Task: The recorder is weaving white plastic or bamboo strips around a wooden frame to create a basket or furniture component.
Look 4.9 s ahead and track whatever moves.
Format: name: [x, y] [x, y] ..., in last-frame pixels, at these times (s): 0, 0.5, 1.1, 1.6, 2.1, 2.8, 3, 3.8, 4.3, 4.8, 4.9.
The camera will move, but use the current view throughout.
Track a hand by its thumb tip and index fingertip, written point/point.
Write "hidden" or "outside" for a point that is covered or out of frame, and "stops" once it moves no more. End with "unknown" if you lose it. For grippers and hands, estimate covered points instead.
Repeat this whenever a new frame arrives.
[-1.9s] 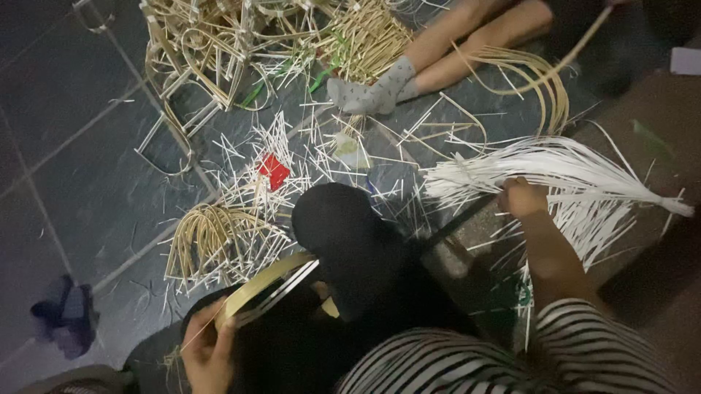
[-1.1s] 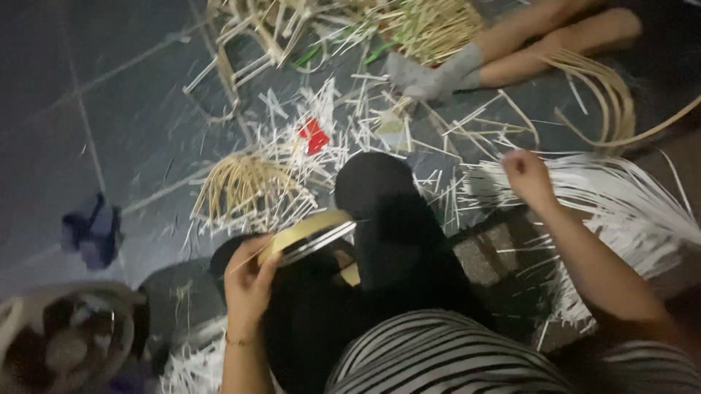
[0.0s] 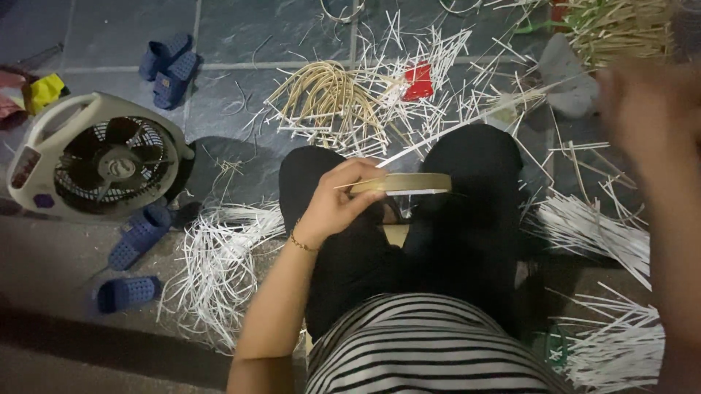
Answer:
curved bamboo frame with white crossbars: [403, 184] [408, 180] [410, 190] [404, 188] [387, 195] [387, 196] [385, 200] [406, 200] [408, 194] [397, 203] [412, 205]
long white binding strip: [471, 123] [522, 133] [446, 213] [503, 197] [413, 149] [391, 136] [400, 126] [394, 199] [398, 192] [439, 233] [445, 205]
left hand: [382, 195]/[383, 175] [383, 193]/[383, 170] [389, 203]/[384, 178] [389, 200]/[391, 180] [391, 197]/[393, 183] [393, 203]/[389, 188] [393, 203]/[388, 190] [395, 211]/[398, 209] [395, 205]/[397, 202] [396, 214]/[396, 196] [396, 220]/[395, 199]
right hand: [603, 89]/[613, 90] [658, 139]/[649, 147] [415, 239]/[414, 231] [404, 203]/[405, 204] [396, 182]/[406, 179] [390, 179]/[404, 183] [387, 181]/[402, 181] [418, 205]/[419, 206] [409, 222]/[402, 221] [399, 197]/[411, 191] [399, 172]/[419, 174]

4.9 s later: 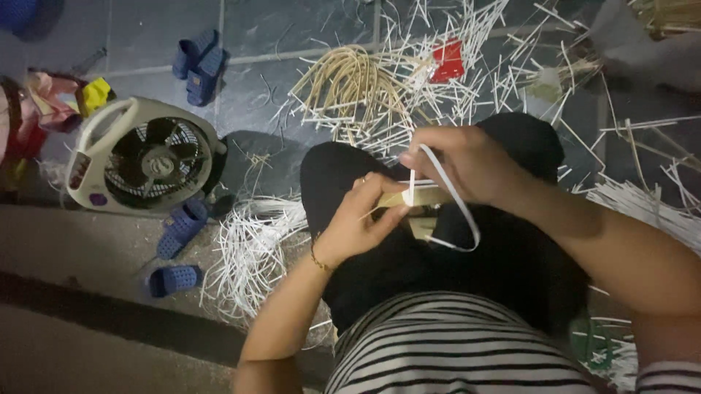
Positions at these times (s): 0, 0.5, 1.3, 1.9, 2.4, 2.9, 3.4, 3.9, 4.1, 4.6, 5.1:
long white binding strip: [455, 197] [458, 110] [537, 263] [491, 152] [409, 194] [445, 204] [444, 131] [436, 256] [434, 224] [427, 136] [426, 248]
left hand: [406, 211]/[405, 191] [405, 217]/[408, 194] [407, 211]/[411, 192] [409, 214]/[409, 190] [411, 206]/[414, 188] [412, 218]/[412, 197] [411, 210]/[417, 187] [410, 206]/[413, 189] [410, 217]/[414, 196] [412, 214]/[420, 191] [413, 210]/[418, 193]
right hand: [405, 163]/[428, 164] [490, 43]/[492, 53] [427, 233]/[432, 229] [407, 168]/[425, 180] [432, 224]/[419, 223] [418, 172]/[427, 168] [464, 88]/[470, 98] [430, 236]/[421, 233] [421, 169]/[425, 166] [455, 108]/[467, 117] [433, 237]/[427, 233]

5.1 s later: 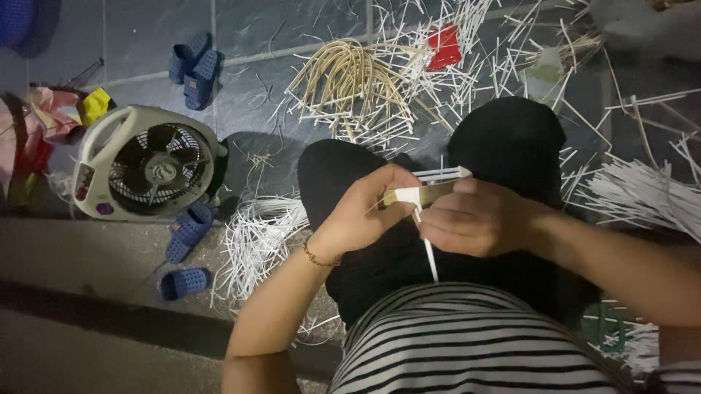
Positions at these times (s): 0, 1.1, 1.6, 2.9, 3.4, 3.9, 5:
curved bamboo frame with white crossbars: [427, 192] [425, 195] [431, 183] [434, 183] [436, 187] [418, 193] [412, 196]
long white binding strip: [427, 246] [368, 155] [423, 252] [437, 238] [510, 109] [432, 180] [413, 163]
left hand: [412, 208]/[417, 190] [394, 208]/[395, 187] [405, 200]/[411, 182] [414, 199]/[421, 185] [429, 209]/[423, 183] [424, 207]/[400, 186] [429, 207]/[398, 187]
right hand: [434, 235]/[427, 231] [378, 156]/[388, 160] [413, 230]/[404, 225] [427, 225]/[424, 223] [519, 65]/[517, 42] [413, 180]/[400, 167] [406, 185]/[406, 166]

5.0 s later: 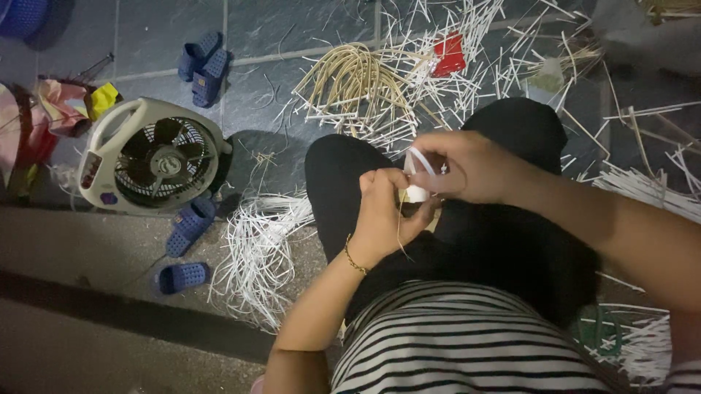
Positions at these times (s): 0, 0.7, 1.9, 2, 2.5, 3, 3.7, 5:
curved bamboo frame with white crossbars: [418, 194] [419, 186] [416, 165] [414, 150] [411, 188] [417, 167] [472, 167] [513, 163]
long white binding strip: [422, 161] [408, 161] [542, 122] [545, 120] [557, 234] [524, 243] [389, 158] [413, 169]
left hand: [435, 205]/[405, 185] [425, 191]/[401, 169] [437, 196]/[413, 193] [442, 182]/[431, 174] [417, 205]/[413, 174] [399, 186]/[398, 159] [384, 158]/[388, 149] [407, 170]/[412, 164]
right hand: [414, 182]/[414, 164] [437, 184]/[441, 163] [451, 146]/[448, 146] [446, 153]/[445, 149] [456, 197]/[441, 179] [451, 215]/[441, 202] [387, 140]/[361, 128] [416, 178]/[412, 166]

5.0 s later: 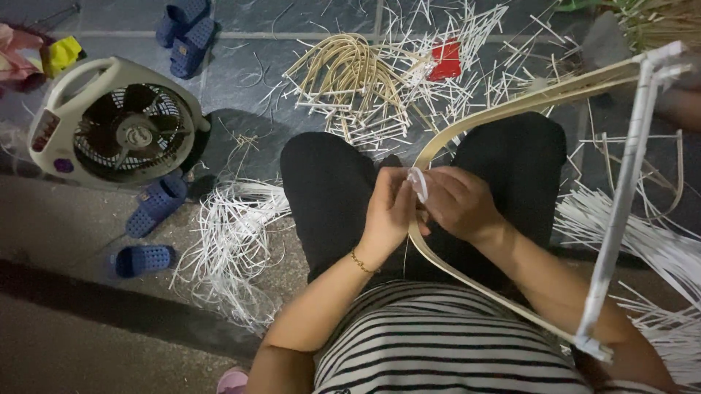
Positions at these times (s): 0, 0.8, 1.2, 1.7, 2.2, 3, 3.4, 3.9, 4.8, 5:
curved bamboo frame with white crossbars: [515, 192] [456, 176] [454, 181] [494, 192] [438, 159] [444, 192] [414, 153] [421, 159] [453, 97] [464, 85]
long white binding strip: [418, 184] [439, 172] [432, 163] [429, 179] hidden hidden [540, 197] [529, 197] hidden hidden
green-handled scissors: hidden hidden hidden hidden hidden hidden hidden [549, 308] [554, 305] [529, 315]
left hand: [410, 183]/[414, 178] [398, 174]/[400, 171] [398, 171]/[414, 169] [412, 178]/[425, 178] [427, 194]/[430, 188] [445, 190]/[459, 199] [476, 202]/[482, 217] [478, 208]/[490, 208] [462, 190]/[462, 154] [393, 143]/[410, 146]
right hand: [420, 193]/[418, 181] [465, 183]/[468, 174] [422, 195]/[423, 181] [424, 197]/[424, 183] [443, 187]/[437, 169] [482, 198]/[488, 197] [585, 268]/[588, 273] [541, 317]/[559, 312] [545, 300]/[571, 289] [527, 324]/[537, 309]

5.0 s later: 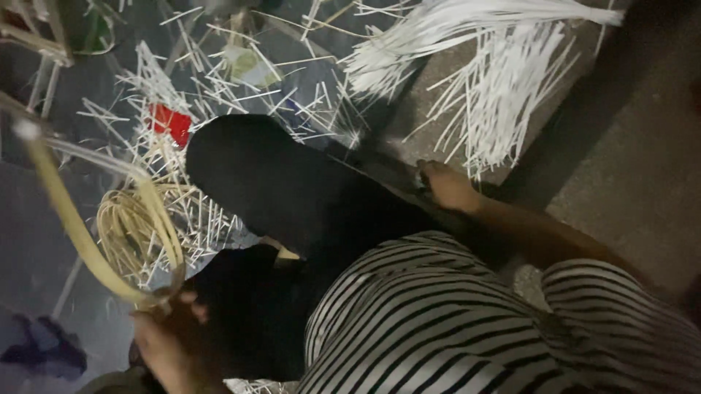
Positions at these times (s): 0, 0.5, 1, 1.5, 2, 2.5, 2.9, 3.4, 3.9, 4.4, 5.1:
curved bamboo frame with white crossbars: [109, 219] [186, 274] [180, 272] [188, 265] [187, 269] [187, 273] [222, 290] [225, 321] [207, 304] [201, 302] [192, 317]
long white binding strip: hidden hidden hidden hidden hidden [452, 128] [251, 118] [139, 290] [194, 193] [242, 254] [243, 348]
left hand: [135, 319]/[160, 285] [159, 319]/[153, 322] [156, 324]/[153, 326] [164, 314]/[157, 311] [163, 320]/[160, 313] [166, 329]/[157, 326] [180, 318]/[163, 301] [165, 328]/[182, 318] [173, 334]/[186, 319] [189, 320]/[202, 316] [193, 333]/[185, 316]
right hand: [433, 182]/[424, 165] [481, 149]/[486, 148] [452, 153]/[467, 149] [456, 149]/[457, 151] [463, 121]/[470, 132] [458, 115]/[462, 118] [241, 148]/[236, 145] [147, 338]/[146, 338] [177, 274]/[165, 267] [175, 274]/[169, 275] [207, 336]/[197, 341]

